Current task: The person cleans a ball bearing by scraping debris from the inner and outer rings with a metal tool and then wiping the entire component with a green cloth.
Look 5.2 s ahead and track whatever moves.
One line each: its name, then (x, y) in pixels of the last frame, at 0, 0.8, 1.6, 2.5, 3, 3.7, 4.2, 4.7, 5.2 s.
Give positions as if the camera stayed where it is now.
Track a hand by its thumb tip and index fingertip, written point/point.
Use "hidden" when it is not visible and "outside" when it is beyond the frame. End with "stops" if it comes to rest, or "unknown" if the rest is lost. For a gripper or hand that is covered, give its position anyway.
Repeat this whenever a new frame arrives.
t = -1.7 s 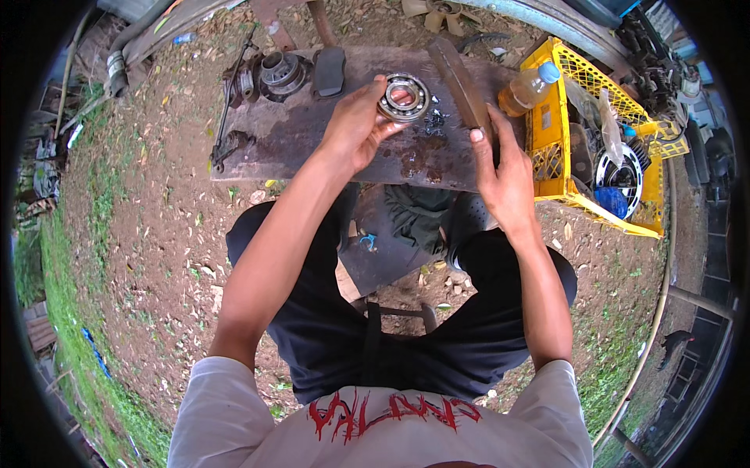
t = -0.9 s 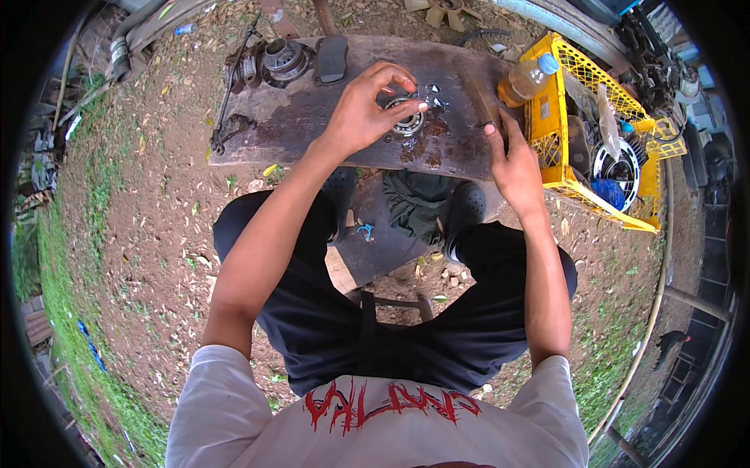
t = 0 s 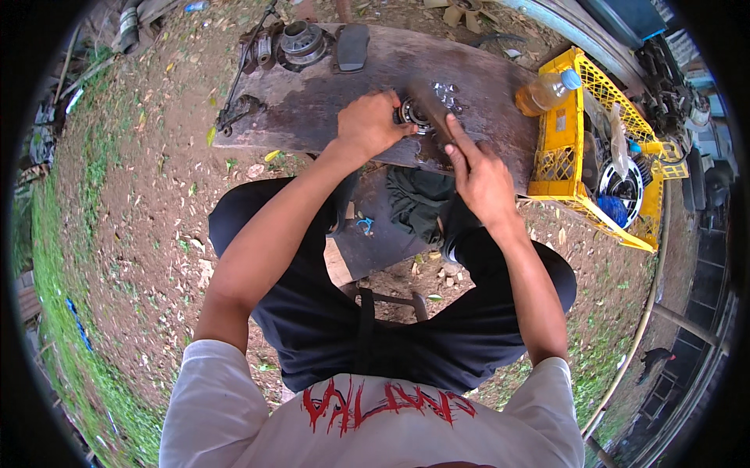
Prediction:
steel ball bearing: (414, 115) (432, 107) (439, 110) (422, 79) (410, 77) (411, 81) (408, 80) (406, 73) (405, 73)
flat rusty metal bar: (441, 119) (462, 114) (500, 127) (507, 99) (451, 100) (450, 82) (452, 73) (463, 71) (475, 68)
left hand: (414, 130)/(394, 109) (405, 101)/(394, 103) (442, 129)/(415, 94) (402, 52)/(430, 55) (397, 43)/(434, 45) (391, 52)/(421, 50) (386, 52)/(415, 52) (382, 44)/(412, 46) (372, 42)/(402, 45)
right hand: (452, 151)/(452, 120) (474, 136)/(478, 114) (508, 124)/(500, 118) (507, 125)/(512, 107) (460, 150)/(475, 103) (456, 127)/(469, 86) (458, 116)/(470, 76) (469, 112)/(481, 75) (478, 108)/(493, 69)

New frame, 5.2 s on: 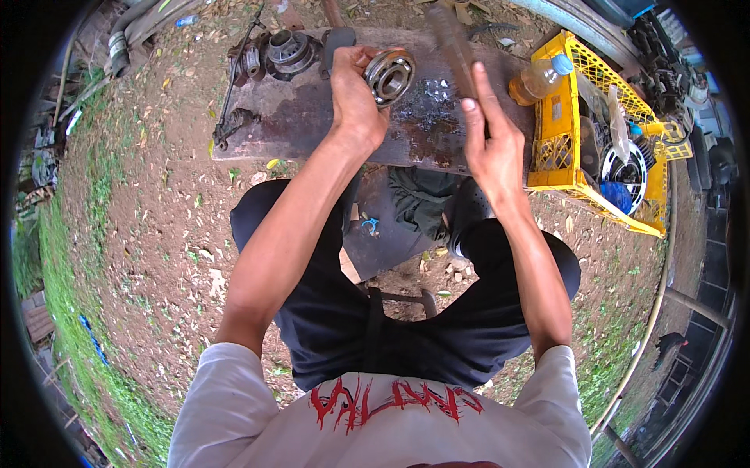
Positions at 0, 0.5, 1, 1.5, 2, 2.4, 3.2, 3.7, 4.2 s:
steel ball bearing: (390, 77) (387, 81) (386, 80) (372, 77) (377, 74) (381, 82) (377, 78) (350, 68) (359, 76)
flat rusty metal bar: (461, 66) (462, 66) (443, 71) (421, 93) (404, 108) (443, 72) (432, 70) (414, 85) (400, 90)
left hand: (355, 49)/(385, 48) (346, 44)/(388, 49) (346, 47)/(390, 47) (344, 53)/(387, 47) (351, 55)/(380, 45) (354, 53)/(392, 50) (334, 43)/(381, 42) (308, 46)/(351, 32) (324, 42)/(375, 36)
right hand: (466, 106)/(479, 65) (465, 110)/(481, 68) (447, 124)/(458, 78) (438, 142)/(441, 102) (433, 155)/(429, 116) (450, 118)/(458, 75) (438, 125)/(453, 80) (422, 132)/(430, 89) (415, 140)/(423, 96)

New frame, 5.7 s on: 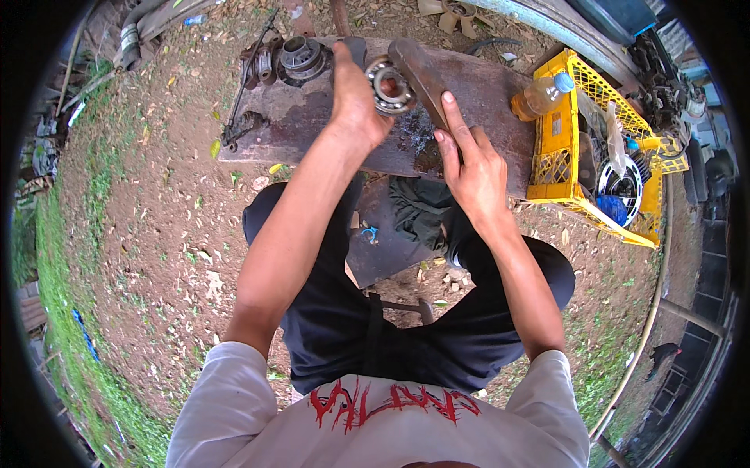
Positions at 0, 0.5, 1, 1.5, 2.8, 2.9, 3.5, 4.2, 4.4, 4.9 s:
flat rusty metal bar: (430, 92) (423, 92) (422, 104) (423, 106) (440, 90) (451, 87) (454, 91) (432, 90) (441, 90) (424, 88)
left hand: (336, 47)/(397, 53) (336, 48)/(399, 61) (329, 45)/(399, 55) (320, 47)/(388, 54) (308, 45)/(394, 62) (311, 47)/(396, 62) (407, 86)/(373, 27) (304, 43)/(384, 54) (309, 46)/(391, 57) (304, 51)/(388, 48)
right hand: (437, 139)/(444, 98) (433, 141)/(442, 100) (432, 146)/(442, 104) (430, 149)/(441, 107) (445, 135)/(459, 89) (454, 128)/(469, 84) (457, 145)/(469, 101) (442, 137)/(455, 96) (449, 129)/(462, 87) (434, 138)/(447, 98)

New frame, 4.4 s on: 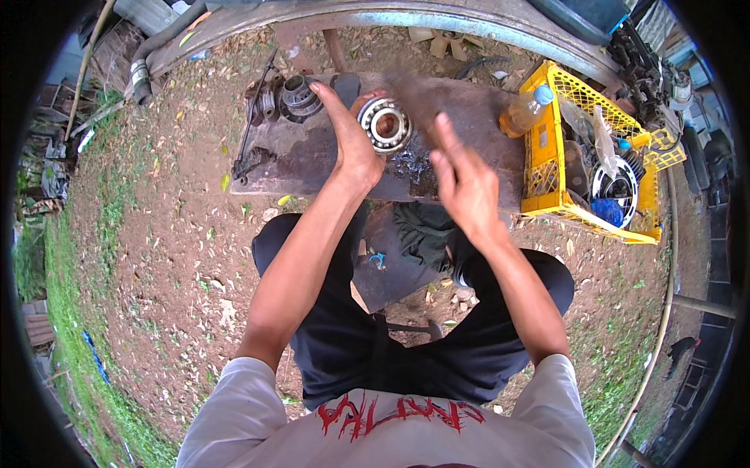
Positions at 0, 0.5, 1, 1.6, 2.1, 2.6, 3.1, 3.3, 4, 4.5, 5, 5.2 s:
steel ball bearing: (384, 124) (372, 120) (358, 106) (362, 112) (363, 117) (377, 120) (391, 116) (391, 114) (383, 128) (387, 124) (403, 128) (397, 127)
flat rusty metal bar: (425, 118) (410, 117) (401, 126) (438, 113) (432, 117) (430, 125) (463, 103) (468, 101) (403, 124) (426, 111) (476, 100) (461, 105)
left hand: (305, 87)/(380, 91) (301, 91)/(376, 82) (338, 89)/(369, 78) (337, 94)/(368, 85) (345, 97)/(372, 94) (359, 101)/(380, 101) (377, 82)/(409, 113) (381, 87)/(417, 114) (359, 93)/(402, 95) (345, 90)/(399, 94) (392, 95)/(403, 121) (376, 86)/(387, 123)
right hand: (437, 153)/(444, 113) (424, 163)/(431, 124) (417, 170)/(419, 131) (442, 153)/(447, 116) (440, 157)/(439, 121) (445, 159)/(447, 121) (466, 134)/(475, 109) (472, 132)/(477, 110) (424, 166)/(433, 122) (430, 159)/(439, 117) (479, 131)/(492, 99) (465, 149)/(476, 110)

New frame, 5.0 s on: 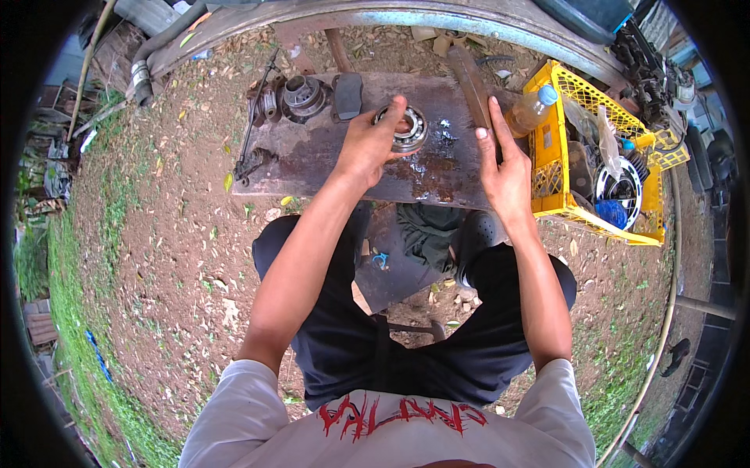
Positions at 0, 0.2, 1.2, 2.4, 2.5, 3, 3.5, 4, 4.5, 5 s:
steel ball bearing: (403, 129) (397, 127) (385, 129) (367, 122) (377, 125) (371, 129) (376, 116) (370, 108) (378, 117) (375, 113)
flat rusty metal bar: (477, 99) (462, 105) (459, 118) (444, 119) (437, 124) (443, 107) (436, 107) (427, 103) (447, 94) (439, 97)
left hand: (392, 95)/(404, 122) (375, 86)/(387, 123) (372, 84)/(376, 121) (357, 79)/(359, 122) (365, 80)/(364, 122) (363, 81)/(366, 123) (361, 88)/(369, 102) (353, 98)/(363, 106) (358, 90)/(370, 103) (350, 85)/(359, 111)
right hand: (480, 132)/(493, 99) (466, 150)/(477, 110) (459, 166)/(465, 126) (457, 158)/(457, 120) (458, 154)/(458, 117) (459, 145)/(462, 107) (454, 147)/(458, 107) (434, 155)/(437, 115) (450, 137)/(453, 99) (443, 137)/(445, 99)

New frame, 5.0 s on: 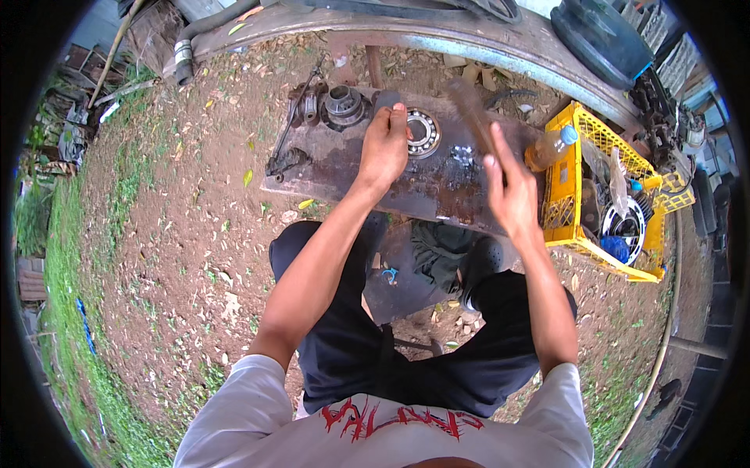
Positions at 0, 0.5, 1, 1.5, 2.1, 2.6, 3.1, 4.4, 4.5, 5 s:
steel ball bearing: (417, 132) (417, 130) (409, 126) (404, 125) (413, 127) (412, 125) (411, 129) (418, 126) (418, 127) (410, 125)
flat rusty metal bar: (478, 126) (474, 127) (494, 132) (478, 144) (444, 144) (445, 143) (451, 131) (452, 130) (468, 130) (466, 128)
left hand: (399, 102)/(402, 128) (406, 103)/(400, 118) (400, 96)/(399, 107) (380, 102)/(410, 103) (389, 103)/(420, 101) (387, 99)/(421, 100) (355, 94)/(418, 103) (372, 94)/(425, 112) (368, 93)/(424, 111) (347, 89)/(420, 109)
right hand: (477, 163)/(483, 129) (476, 169)/(484, 133) (493, 160)/(504, 131) (486, 179)/(489, 155) (450, 187)/(458, 147) (456, 179)/(466, 140) (461, 171)/(470, 132) (470, 169)/(480, 130) (477, 165)/(486, 126) (469, 165)/(479, 129)

